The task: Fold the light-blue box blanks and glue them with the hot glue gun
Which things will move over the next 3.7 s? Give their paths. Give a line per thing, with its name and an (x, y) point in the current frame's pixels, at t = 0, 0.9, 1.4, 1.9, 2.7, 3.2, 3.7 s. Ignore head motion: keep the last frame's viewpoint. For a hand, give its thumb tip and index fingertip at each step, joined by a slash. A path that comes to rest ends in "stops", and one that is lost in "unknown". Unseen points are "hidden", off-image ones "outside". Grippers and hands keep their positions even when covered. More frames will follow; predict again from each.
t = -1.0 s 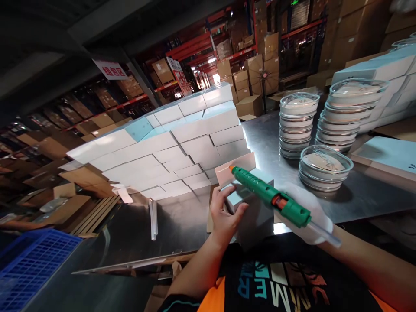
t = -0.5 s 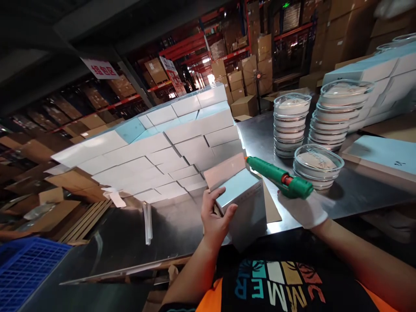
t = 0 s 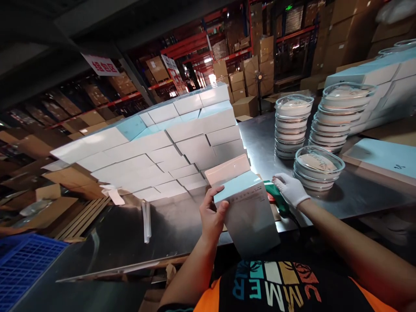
light-blue cardboard box: (247, 210) (256, 210) (228, 152) (309, 164) (241, 200) (248, 206) (238, 211)
round clear plastic container: (318, 165) (318, 165) (320, 165) (312, 166) (282, 172) (244, 193) hidden
left hand: (227, 200)/(224, 189) (247, 216)/(249, 201) (225, 182)/(220, 174) (292, 183)/(299, 184) (233, 220)/(220, 205) (244, 231)/(230, 211) (227, 219)/(219, 202)

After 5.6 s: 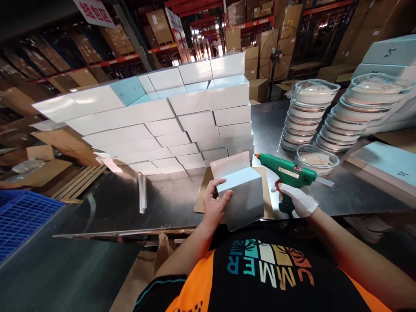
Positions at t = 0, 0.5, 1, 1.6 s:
green hot glue gun: (287, 173) (275, 197) (275, 197) hidden
light-blue cardboard box: (240, 194) (240, 192) (238, 195) (247, 184)
left hand: (231, 190)/(225, 182) (226, 189)/(223, 180) (231, 196)/(230, 187) (231, 208)/(227, 186)
right hand: (275, 181)/(273, 187) (259, 170)/(256, 170) (251, 192)/(245, 187) (253, 180)/(257, 165)

